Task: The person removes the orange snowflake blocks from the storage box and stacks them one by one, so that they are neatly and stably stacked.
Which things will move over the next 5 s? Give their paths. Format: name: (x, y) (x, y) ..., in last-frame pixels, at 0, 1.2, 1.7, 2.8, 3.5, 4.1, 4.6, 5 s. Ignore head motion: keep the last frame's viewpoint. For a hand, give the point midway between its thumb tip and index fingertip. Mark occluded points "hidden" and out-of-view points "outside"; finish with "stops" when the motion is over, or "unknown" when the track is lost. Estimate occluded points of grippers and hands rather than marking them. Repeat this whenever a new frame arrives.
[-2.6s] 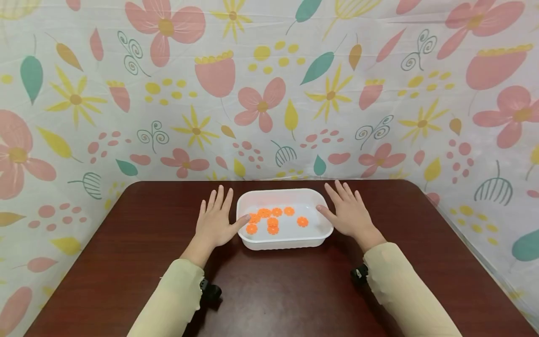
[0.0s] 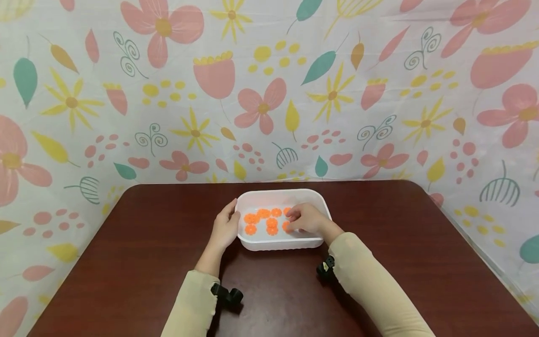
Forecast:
orange snowflake block: (288, 227) (286, 228) (286, 225) (290, 211) (301, 203) (315, 205) (325, 207) (331, 210)
right hand: (295, 223) (295, 227) (295, 223) (301, 210) (313, 201) (327, 202) (338, 205) (343, 209)

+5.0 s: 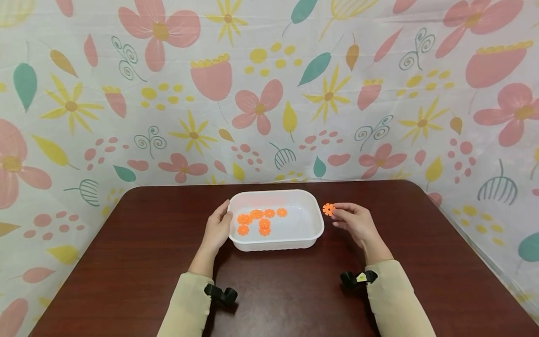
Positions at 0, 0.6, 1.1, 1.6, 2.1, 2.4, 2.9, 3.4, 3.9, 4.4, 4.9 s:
orange snowflake block: (328, 210) (334, 213) (338, 215) (339, 217) stops
right hand: (341, 209) (346, 212) (351, 214) (353, 217) (355, 217) (356, 218) (358, 217) (360, 209) (356, 202) (351, 199) (342, 197)

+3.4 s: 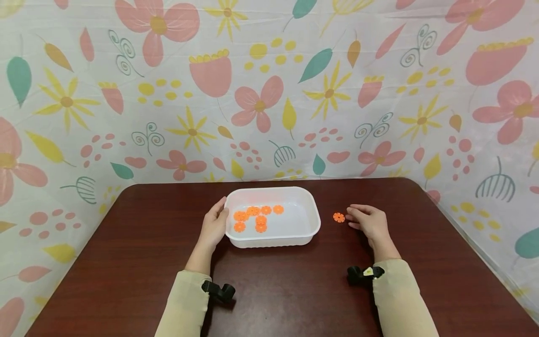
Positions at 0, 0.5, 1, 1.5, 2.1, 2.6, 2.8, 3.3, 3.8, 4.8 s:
right hand: (359, 206) (355, 200) (350, 197) (342, 195) (330, 193) (322, 190) (318, 190) (302, 192) (290, 196) (286, 210)

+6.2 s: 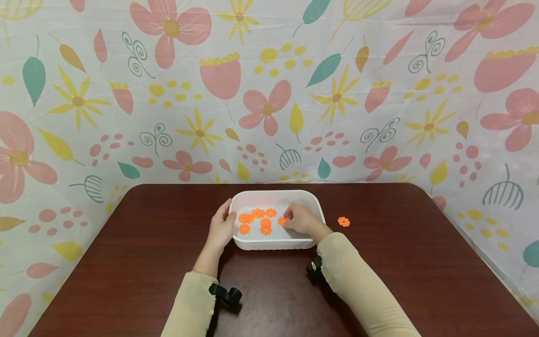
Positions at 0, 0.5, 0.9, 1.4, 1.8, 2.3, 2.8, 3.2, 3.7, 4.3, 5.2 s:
orange snowflake block: (282, 221) (280, 223) (280, 226) (281, 225) (276, 228) (276, 228) (278, 225) (281, 219) (285, 213) (295, 206) (318, 204)
right hand: (293, 222) (291, 223) (291, 227) (293, 226) (292, 226) (286, 229) (288, 224) (291, 218) (295, 211) (306, 205) (330, 202)

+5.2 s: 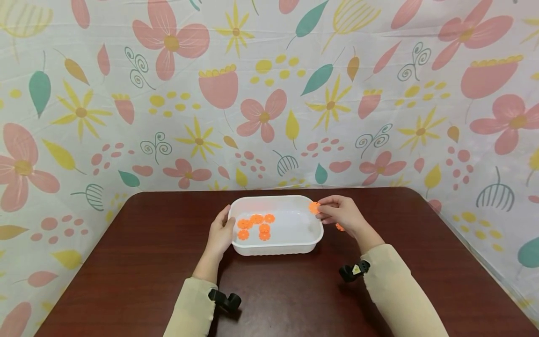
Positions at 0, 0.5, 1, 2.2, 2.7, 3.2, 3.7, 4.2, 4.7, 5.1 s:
orange snowflake block: (315, 208) (323, 212) (331, 216) (343, 220) (343, 222) stops
right hand: (327, 206) (336, 210) (343, 214) (356, 219) stops

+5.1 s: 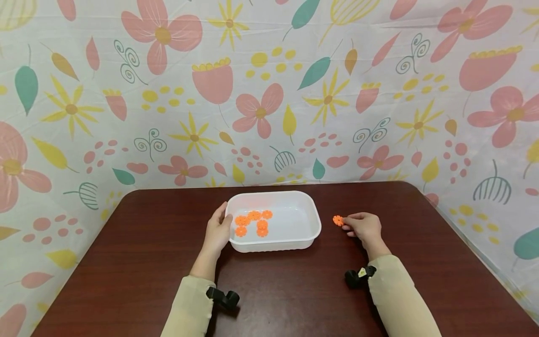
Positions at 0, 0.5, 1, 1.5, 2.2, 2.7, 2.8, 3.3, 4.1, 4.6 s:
right hand: (354, 218) (355, 216) (355, 207) (340, 201) (311, 197) (292, 201) (289, 203) (280, 206) (273, 215) (271, 222)

